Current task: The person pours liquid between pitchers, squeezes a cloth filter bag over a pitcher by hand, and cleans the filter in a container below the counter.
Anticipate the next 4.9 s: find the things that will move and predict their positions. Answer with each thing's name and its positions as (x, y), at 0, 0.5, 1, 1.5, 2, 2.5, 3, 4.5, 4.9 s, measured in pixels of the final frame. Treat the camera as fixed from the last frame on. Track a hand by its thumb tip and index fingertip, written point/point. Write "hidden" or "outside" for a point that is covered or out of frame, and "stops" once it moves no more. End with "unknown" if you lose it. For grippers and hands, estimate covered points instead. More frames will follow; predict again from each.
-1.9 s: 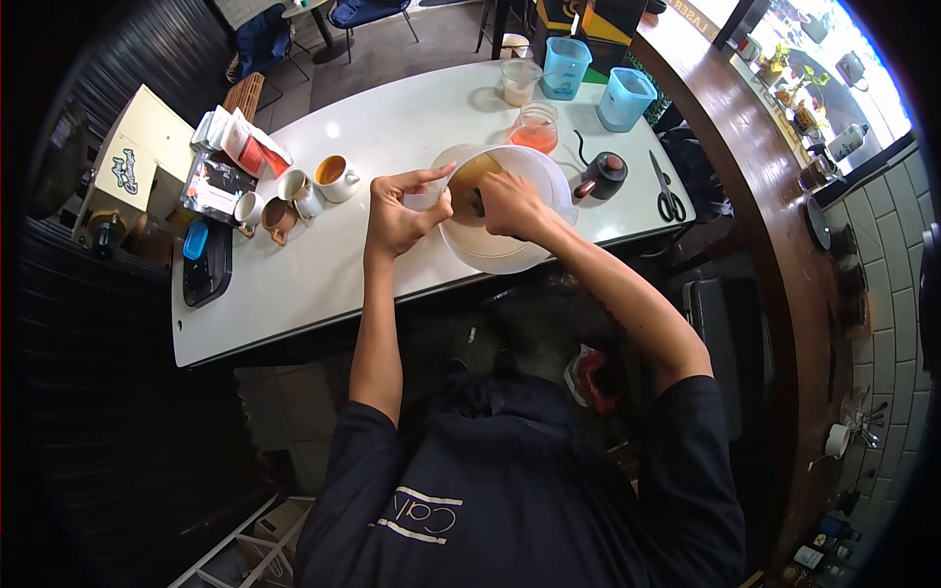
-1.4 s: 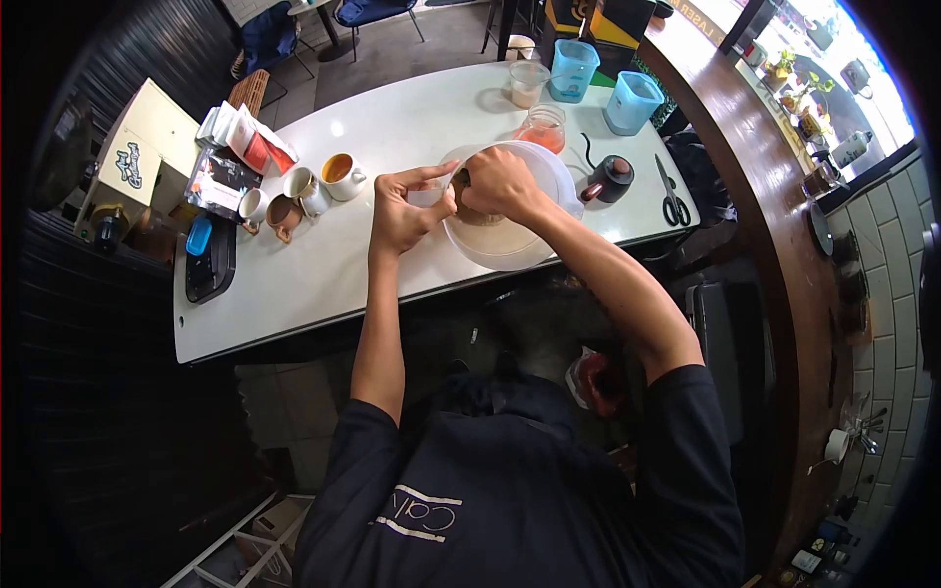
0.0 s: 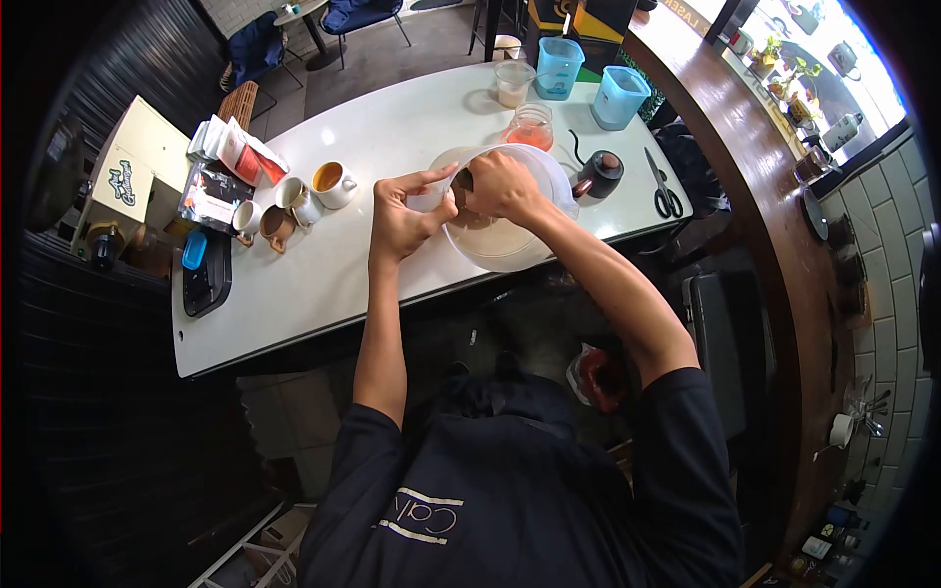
large translucent plastic pitcher: (506, 210) (500, 199) (496, 190) (483, 175) (473, 167) (450, 161) stops
olive green and dark grey cloth: (465, 182) (485, 177) (473, 170) (475, 167) (459, 154) (435, 118) (450, 99) (444, 105) (435, 105)
left hand: (452, 194)/(456, 166) (444, 184)/(446, 156) (437, 178)/(437, 150) (423, 165)/(420, 140) (416, 148)/(414, 128) (390, 117)/(389, 103) (441, 130)/(448, 67) (438, 114)/(425, 100) (425, 127)/(429, 113)
right hand: (475, 189)/(481, 181) (473, 173)/(468, 167) (469, 169)/(482, 172) (474, 187)/(474, 148) (462, 178)/(458, 128) (456, 143)/(456, 115) (449, 128)/(433, 105) (457, 113)/(456, 105) (450, 103)/(450, 95)

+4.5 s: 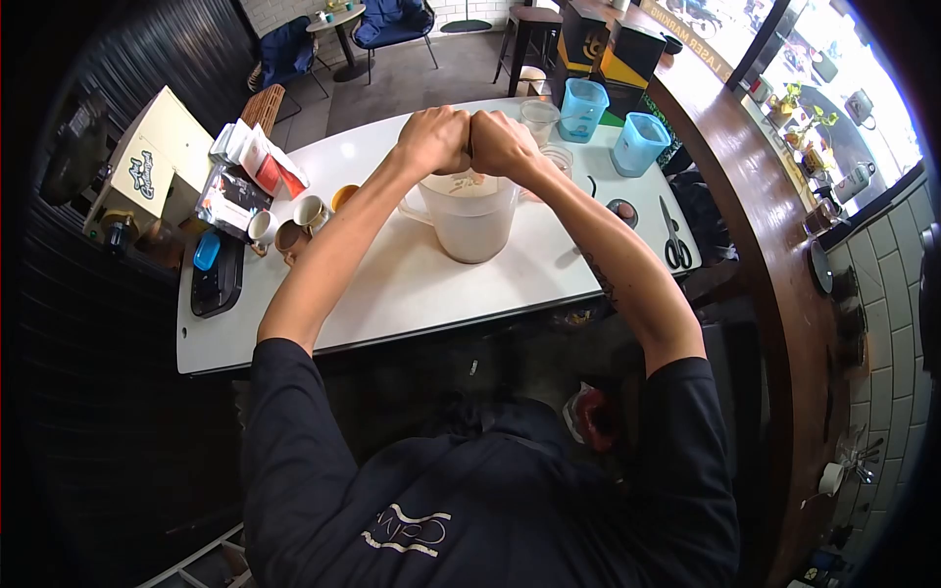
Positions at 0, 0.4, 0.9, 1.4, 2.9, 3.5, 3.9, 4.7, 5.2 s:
olive green and dark grey cloth: (470, 144) (461, 143) (460, 140) (487, 131) (468, 139) (463, 129) (466, 126) (467, 129) (475, 134)
left hand: (464, 153)/(452, 137) (449, 165)/(455, 150) (450, 164)/(457, 147) (459, 137)/(474, 101) (462, 147)/(454, 140) (464, 144)/(460, 142) (462, 156)/(471, 146) (474, 149)/(476, 150) (472, 153)/(462, 136)
right hand: (482, 154)/(482, 146) (476, 143)/(477, 135) (471, 133)/(477, 124) (484, 150)/(485, 133) (486, 138)/(484, 134) (477, 121)/(481, 119) (476, 113)/(482, 112) (470, 105)/(474, 102) (489, 125)/(480, 106)

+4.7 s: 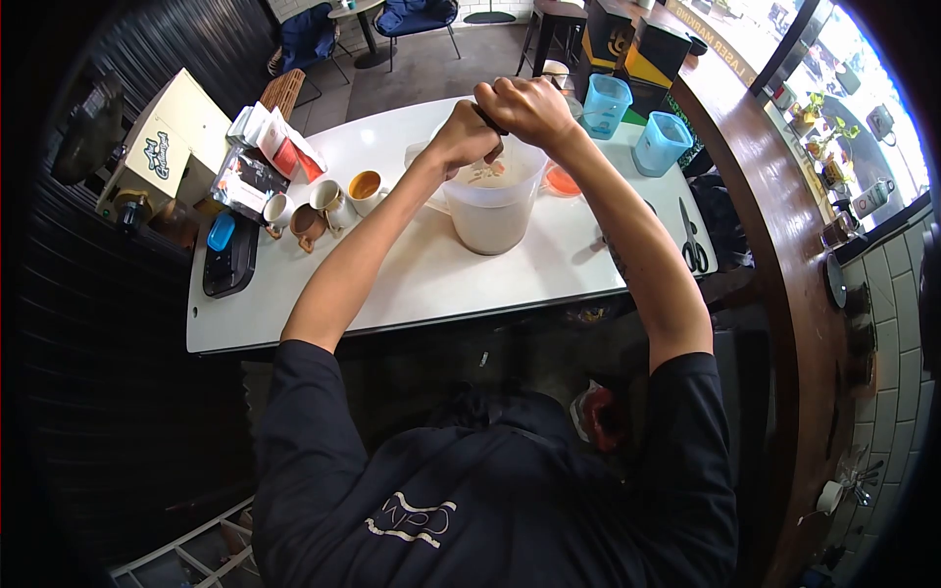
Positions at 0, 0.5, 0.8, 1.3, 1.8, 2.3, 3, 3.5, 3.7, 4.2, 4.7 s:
olive green and dark grey cloth: (488, 119) (495, 124) (497, 117) (497, 104) (518, 124) (521, 113) (469, 122) (451, 213) (456, 246) (416, 267) (456, 261)
left hand: (495, 140)/(497, 141) (493, 144)/(483, 127) (510, 146)/(503, 95) (502, 97)/(505, 74) (511, 97)/(517, 70) (442, 9)/(458, 6) (367, 40)/(419, 41) (380, 202)/(422, 170) (394, 247)/(437, 219) (423, 274)/(426, 250) (392, 253)/(420, 220)
right hand: (492, 96)/(496, 93) (511, 117)/(502, 97) (521, 125)/(514, 97) (510, 105)/(513, 89) (534, 75)/(538, 74) (524, 93)/(544, 67) (580, 75)/(573, 66) (511, 101)/(521, 106) (521, 158)/(497, 135) (487, 194)/(487, 182) (516, 200)/(510, 186)

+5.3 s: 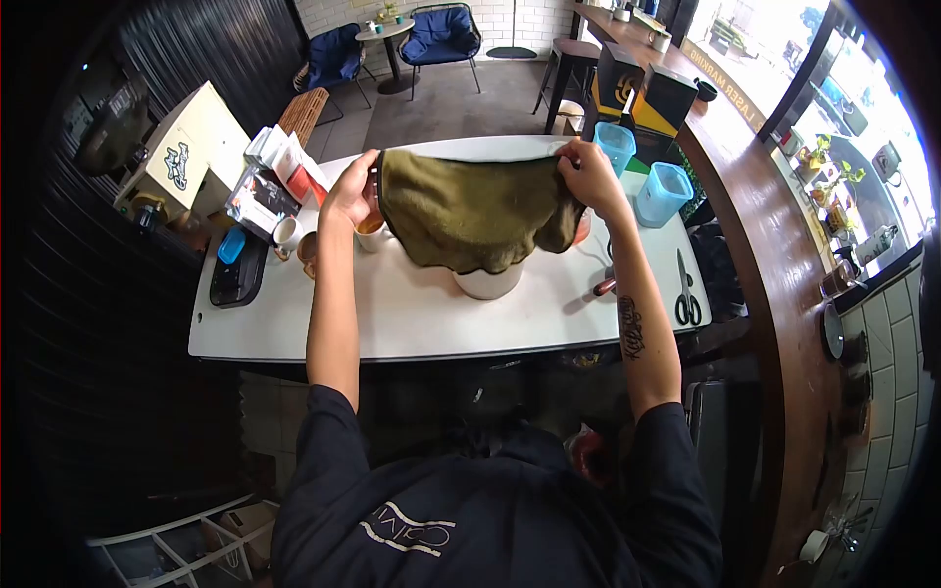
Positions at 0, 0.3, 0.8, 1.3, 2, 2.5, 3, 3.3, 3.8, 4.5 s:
small black gooseneck kettle: (607, 282) (607, 282) (607, 282) (629, 265) (625, 272) (628, 240) (536, 159) (518, 152) (512, 135) (513, 148)
left hand: (373, 145)/(393, 154) (382, 134)/(400, 141) (410, 161)/(415, 143) (485, 149)/(475, 156) (480, 127)/(481, 126) (478, 217)/(447, 150) (415, 192)/(411, 171) (401, 199)/(406, 186) (412, 208)/(408, 187) (414, 208)/(409, 186)
right hand: (562, 158)/(558, 147) (575, 145)/(563, 139) (564, 172)/(561, 160) (592, 268)/(633, 259) (621, 297)/(646, 256) (652, 275)/(668, 221) (614, 194)/(591, 129) (598, 184)/(572, 122) (581, 156)/(564, 96) (597, 174)/(586, 109)

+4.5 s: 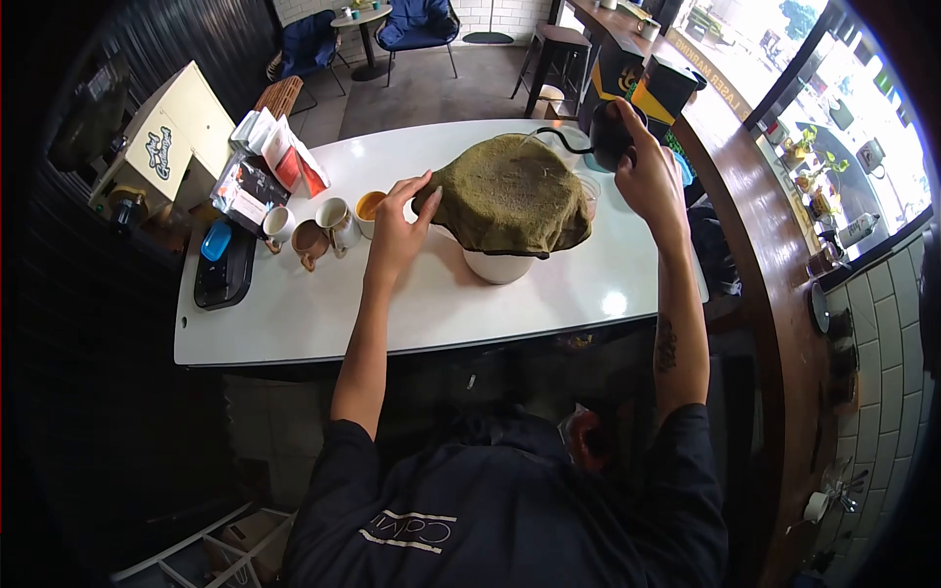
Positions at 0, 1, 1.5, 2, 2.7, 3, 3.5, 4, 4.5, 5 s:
olive green and dark grey cloth: (509, 194) (508, 193) (504, 195) (507, 197) (502, 199) (501, 198) (508, 199) (502, 191) (474, 185) (477, 191)
small black gooseneck kettle: (616, 135) (607, 126) (613, 198) (640, 259) (642, 261) (654, 262) stops
left hand: (440, 190)/(432, 167) (433, 188)/(430, 169) (416, 191)/(426, 199) (411, 192)/(420, 193) (412, 186)/(415, 174) (411, 181)/(415, 170) (411, 170)/(419, 155) (430, 155)/(440, 134) (417, 151)/(429, 163) (503, 139)/(503, 125)
right hand: (631, 162)/(622, 99) (625, 152)/(618, 92) (639, 209)/(658, 154) (645, 265)/(668, 234) (628, 284)/(653, 254) (618, 247)/(634, 234) (619, 196)/(607, 188) (571, 137)/(563, 105) (460, 206)/(442, 165) (522, 212)/(542, 206)

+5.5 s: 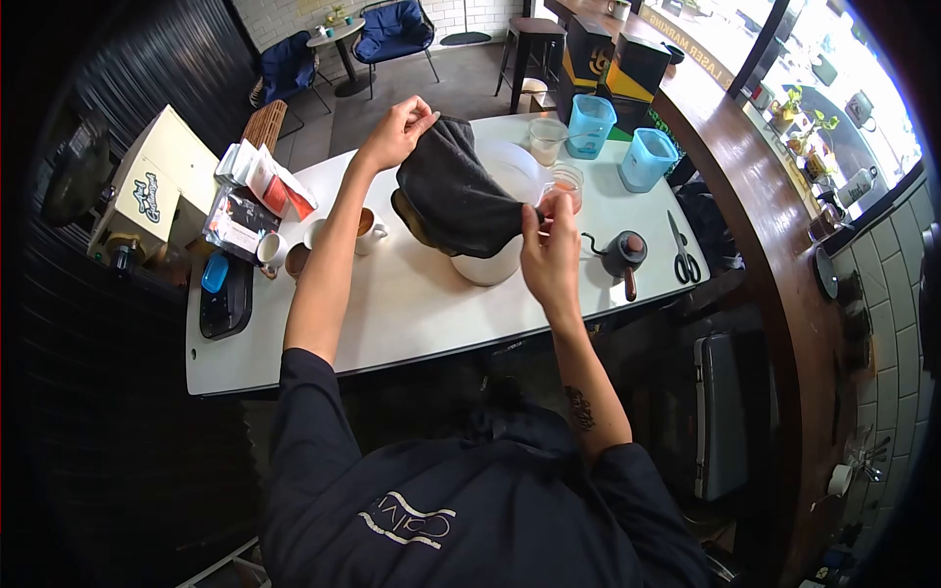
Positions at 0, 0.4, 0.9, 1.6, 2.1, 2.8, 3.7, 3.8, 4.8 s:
olive green and dark grey cloth: (453, 191) (449, 197) (451, 204) (484, 176) (474, 208) (476, 215) (470, 210) (472, 208) (493, 151)
left hand: (438, 115)/(428, 118) (424, 132)/(418, 131) (463, 137)/(460, 135) (417, 109)/(431, 99) (385, 196)/(399, 186) (410, 170)/(401, 179) (395, 190)/(407, 174) (404, 200)/(406, 191) (459, 147)/(457, 128)
right hand: (526, 204)/(538, 207) (504, 251)/(516, 232) (506, 224)/(510, 241) (578, 166)/(569, 152) (550, 244)/(546, 227) (536, 208)/(536, 210) (550, 227)/(548, 214) (533, 225)/(547, 212) (539, 174)/(549, 151)

